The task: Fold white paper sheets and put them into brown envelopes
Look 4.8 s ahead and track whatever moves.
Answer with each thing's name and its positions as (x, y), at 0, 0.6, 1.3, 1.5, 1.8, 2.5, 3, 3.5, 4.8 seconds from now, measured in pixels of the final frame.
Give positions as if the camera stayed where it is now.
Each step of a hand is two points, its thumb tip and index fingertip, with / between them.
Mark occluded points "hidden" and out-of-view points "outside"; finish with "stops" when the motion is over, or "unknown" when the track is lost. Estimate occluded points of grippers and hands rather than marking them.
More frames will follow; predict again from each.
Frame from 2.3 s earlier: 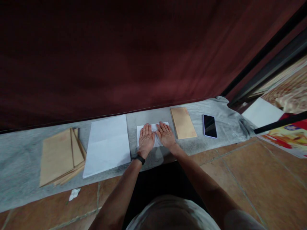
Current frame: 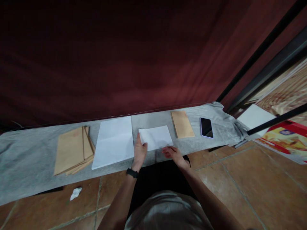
left hand: (145, 143)/(139, 133) (155, 149)/(152, 140) (155, 156)/(154, 145) (153, 155)/(149, 146) (156, 143)/(155, 135) (148, 138)/(143, 132) (152, 136)/(150, 129) (147, 136)/(142, 129) (154, 154)/(148, 145)
right hand: (167, 147)/(162, 149) (161, 149)/(162, 139) (158, 155)/(158, 144) (163, 152)/(164, 143) (156, 141)/(156, 133) (161, 137)/(164, 130) (155, 135)/(156, 128) (160, 133)/(164, 126) (166, 150)/(168, 141)

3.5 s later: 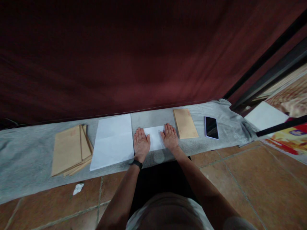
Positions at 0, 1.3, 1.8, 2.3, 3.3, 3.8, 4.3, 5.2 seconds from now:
folded white paper sheet: (155, 138) (155, 139) (156, 139) (156, 138) (156, 138) (155, 138) (154, 128) (157, 142)
left hand: (148, 136)/(142, 129) (154, 156)/(149, 145) (158, 146)/(158, 137) (148, 141)/(143, 134) (148, 139)/(142, 132) (149, 144)/(143, 136) (141, 147)/(137, 138) (170, 143)/(170, 134)
right hand: (161, 133)/(166, 125) (167, 152)/(170, 142) (157, 143)/(157, 136) (165, 140)/(168, 132) (167, 141)/(171, 133) (171, 140)/(171, 138) (172, 132)/(168, 129) (168, 160)/(162, 154)

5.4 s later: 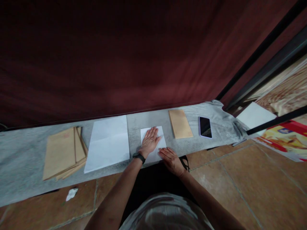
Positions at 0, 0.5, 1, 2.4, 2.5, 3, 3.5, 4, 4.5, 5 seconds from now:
left hand: (159, 138)/(158, 130) (147, 145)/(144, 136) (153, 157)/(155, 148) (150, 167)/(152, 155) (151, 167)/(152, 155) (157, 163)/(157, 151) (151, 160)/(152, 151) (148, 157)/(151, 151) (146, 165)/(148, 159) (143, 154)/(145, 156)
right hand: (164, 161)/(158, 154) (164, 160)/(158, 154) (161, 156)/(156, 148) (165, 158)/(163, 147) (164, 158)/(163, 147) (159, 155)/(155, 147) (163, 153)/(162, 143) (164, 155)/(162, 145) (168, 156)/(164, 155) (166, 148)/(167, 152)

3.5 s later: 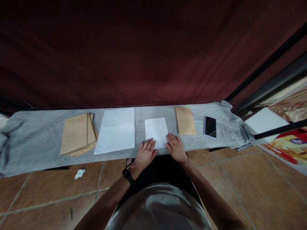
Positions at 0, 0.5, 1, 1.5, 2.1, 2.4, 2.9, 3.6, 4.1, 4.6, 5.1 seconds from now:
folded white paper sheet: (156, 132) (156, 132) (158, 139) (158, 136) (158, 134) stops
left hand: (155, 151)/(156, 142) (152, 147)/(155, 142) (150, 154)/(152, 149) (148, 144)/(149, 146) (147, 137)/(147, 139) (148, 135)/(146, 137) (147, 133)/(146, 136) (158, 136)/(157, 132) (158, 141)/(154, 132) (156, 141)/(152, 132) (163, 140)/(160, 132)
right hand: (166, 145)/(167, 136) (167, 148)/(166, 138) (171, 149)/(167, 148) (170, 141)/(170, 145) (168, 135)/(169, 133) (168, 134)/(170, 132) (167, 131)/(168, 129) (160, 140)/(159, 130) (162, 138)/(163, 129) (164, 141)/(164, 132) (165, 144)/(165, 135)

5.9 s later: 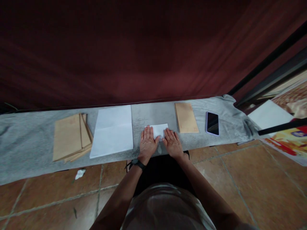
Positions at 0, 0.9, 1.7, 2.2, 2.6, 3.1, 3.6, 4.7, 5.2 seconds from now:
left hand: (158, 137)/(152, 128) (159, 139)/(152, 128) (150, 139)/(146, 131) (174, 139)/(171, 130) (166, 134)/(165, 125) (153, 136)/(150, 127) (160, 149)/(161, 138) unknown
right hand: (164, 140)/(164, 131) (159, 142)/(161, 131) (165, 143)/(168, 133) (168, 143)/(168, 134) (166, 142)/(168, 133) (165, 143)/(169, 133) (166, 143)/(169, 133) (166, 148)/(167, 138) (166, 148)/(167, 138)

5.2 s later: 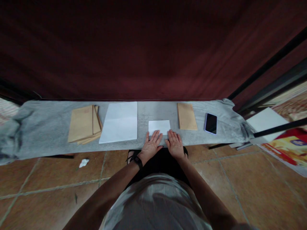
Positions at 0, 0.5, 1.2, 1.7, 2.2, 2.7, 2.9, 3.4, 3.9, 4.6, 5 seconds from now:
left hand: (162, 146)/(163, 135) (163, 147)/(162, 135) (163, 144)/(161, 134) (165, 131)/(161, 123) (157, 130)/(152, 122) (158, 130)/(154, 122) (159, 131)/(154, 122) (160, 131)/(154, 122) (159, 130)/(153, 122) (170, 132)/(171, 125) (163, 129)/(161, 121)
right hand: (167, 141)/(168, 132) (167, 140)/(168, 131) (164, 128)/(165, 121) (165, 129)/(165, 121) (164, 128)/(166, 120) (161, 133)/(163, 125) (163, 133)/(167, 124) (164, 135)/(169, 126) (165, 139)/(168, 131) stops

